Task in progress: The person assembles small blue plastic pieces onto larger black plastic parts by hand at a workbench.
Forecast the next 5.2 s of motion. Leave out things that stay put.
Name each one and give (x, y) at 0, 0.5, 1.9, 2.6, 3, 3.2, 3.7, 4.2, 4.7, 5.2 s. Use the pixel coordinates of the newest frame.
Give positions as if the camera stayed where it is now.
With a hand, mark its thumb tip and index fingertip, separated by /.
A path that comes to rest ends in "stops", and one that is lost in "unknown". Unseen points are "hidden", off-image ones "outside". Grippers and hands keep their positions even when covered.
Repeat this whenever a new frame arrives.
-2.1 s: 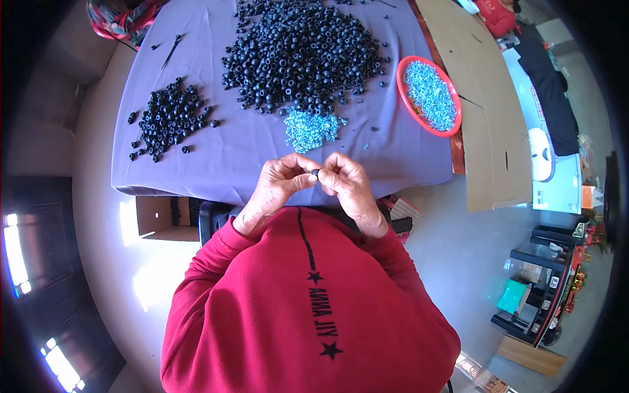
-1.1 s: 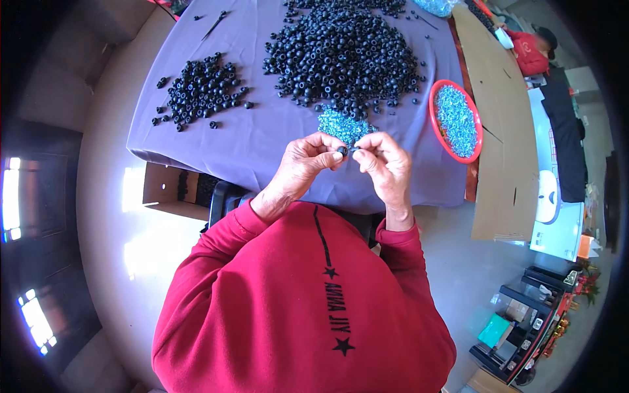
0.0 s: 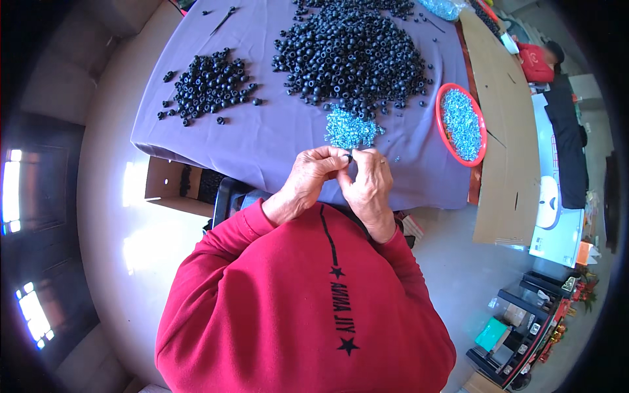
round black plastic part: hidden hidden (288, 65) (351, 136) (351, 140) (349, 141) (349, 143) (350, 157) (334, 145) (320, 135)
small blue plastic piece: hidden hidden hidden hidden hidden (378, 154) (362, 149) hidden hidden hidden
left hand: (342, 157)/(346, 157) (341, 162)/(341, 160) (292, 71)/(288, 65) (343, 135)/(354, 131) (352, 149)/(350, 133) (347, 148)/(348, 135) (341, 140)/(350, 137) (346, 154)/(350, 151) (344, 153)/(349, 149) (311, 135)/(319, 131)
right hand: (346, 164)/(355, 155) (341, 163)/(350, 165) (397, 168)/(402, 165) (396, 161)/(400, 161) (390, 157)/(395, 155) (381, 158)/(385, 155) (367, 155)/(371, 151) (360, 154)/(363, 151) (348, 162)/(354, 147) (294, 84)/(296, 85)

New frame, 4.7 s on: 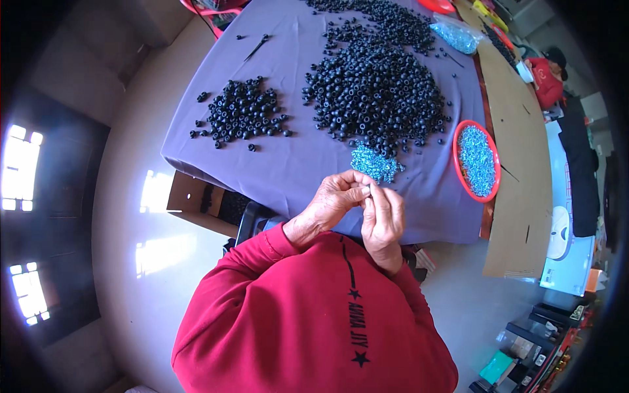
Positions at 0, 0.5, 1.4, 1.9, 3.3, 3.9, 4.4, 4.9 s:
round black plastic part: (358, 181) (345, 170) (354, 159) (367, 170) hidden (293, 132) hidden hidden
left hand: (367, 189)/(371, 185) (337, 169)/(344, 166) (349, 159)/(354, 155) (366, 175)/(367, 166) (358, 186)/(362, 190) (293, 138)/(294, 132) (294, 97)/(297, 88) (309, 99)/(309, 90)
right hand: (370, 198)/(377, 184) (324, 119)/(325, 120) (376, 146)/(374, 143) (374, 167)/(378, 170) (365, 190)/(369, 191) (355, 191)/(370, 174) (356, 204)/(361, 198) (343, 215)/(346, 214)

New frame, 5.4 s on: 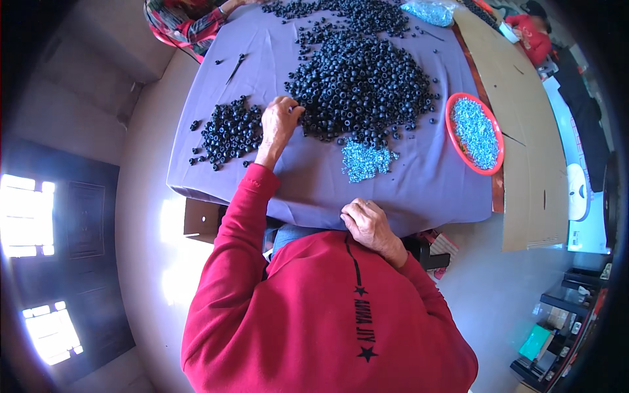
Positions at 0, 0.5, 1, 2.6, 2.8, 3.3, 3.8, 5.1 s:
round black plastic part: hidden hidden hidden (326, 179) (333, 177) (341, 185) (335, 182) (332, 169)
left hand: (302, 109)/(295, 106) (369, 199)/(367, 202) (331, 173)/(330, 168) (319, 177)/(328, 174) (328, 180)/(333, 175) (337, 186)/(340, 183) (330, 182)/(335, 180) (327, 172)/(330, 167)
right hand: (346, 214)/(349, 213) (354, 207)/(364, 194) (396, 187)/(400, 181) (349, 172)/(352, 172) (355, 164)/(356, 162) (347, 185)/(351, 183) (341, 184)/(339, 176) (343, 164)/(347, 165)

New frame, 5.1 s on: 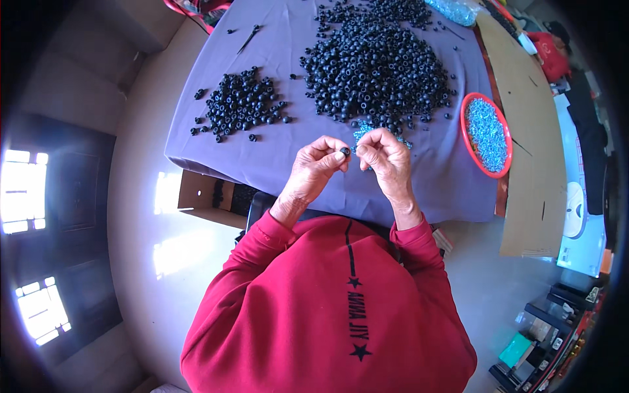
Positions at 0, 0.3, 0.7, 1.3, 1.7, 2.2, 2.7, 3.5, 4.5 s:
round black plastic part: (345, 151) (350, 156) (351, 154) (351, 160) (337, 152) (321, 143) hidden hidden hidden
left hand: (340, 154)/(344, 149) (347, 159)/(348, 153) (347, 157)/(350, 152) (347, 158)/(350, 159) (349, 164)/(350, 164) (320, 148)/(318, 142) (293, 130)/(293, 125) (331, 140)/(331, 138) (345, 106)/(343, 105)
right hand: (358, 148)/(362, 148) (357, 155)/(360, 154) (359, 153)/(360, 150) (353, 170)/(358, 155) (353, 165)/(361, 171) (342, 168)/(353, 146) (372, 173)/(377, 162) (354, 152)/(352, 147) (401, 139)/(400, 136)

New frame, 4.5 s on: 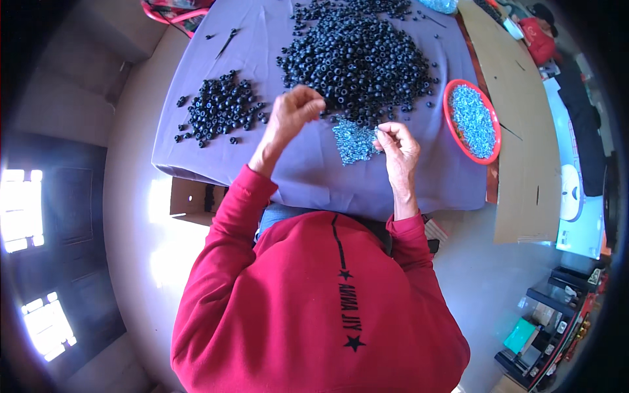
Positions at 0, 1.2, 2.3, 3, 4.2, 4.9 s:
round black plastic part: hidden (363, 149) (350, 198) (347, 175) hidden (353, 172)
small black plastic ring: hidden hidden hidden hidden (399, 120) (399, 134)
small blue plastic piece: (376, 128) (385, 149) hidden hidden hidden hidden
left hand: (322, 103)/(320, 102) (364, 156)/(363, 145) (351, 205)/(355, 198) (343, 178)/(346, 174) unknown
right hand: (381, 131)/(380, 128) (388, 151)/(390, 146) (357, 199)/(358, 201) (372, 164)/(378, 161) (400, 124)/(405, 126) (402, 137)/(402, 130)

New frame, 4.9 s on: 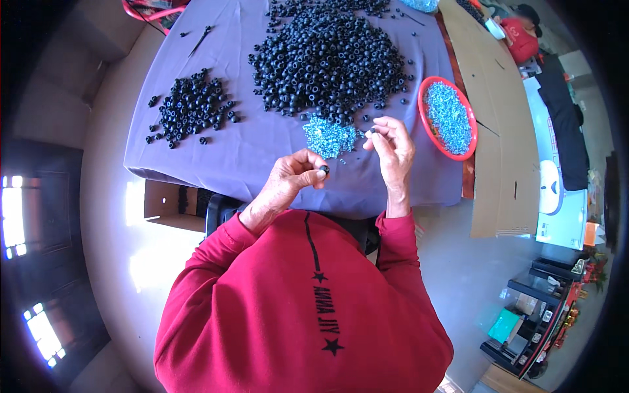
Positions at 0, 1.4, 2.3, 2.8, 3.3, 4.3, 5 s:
small black plastic ring: (372, 131) (334, 160) hidden hidden hidden hidden hidden
left hand: (324, 172)/(324, 169) (326, 166)/(328, 158) (325, 173)/(327, 169) (321, 174)/(323, 171) (227, 121)/(224, 115) (306, 120)/(303, 116) (305, 134)/(310, 130)
right hand: (375, 133)/(376, 126) (339, 161)/(339, 155) (326, 170)/(333, 168) (324, 174)/(331, 166) (366, 138)/(367, 133) (374, 134)/(379, 132) (381, 135)/(382, 130)

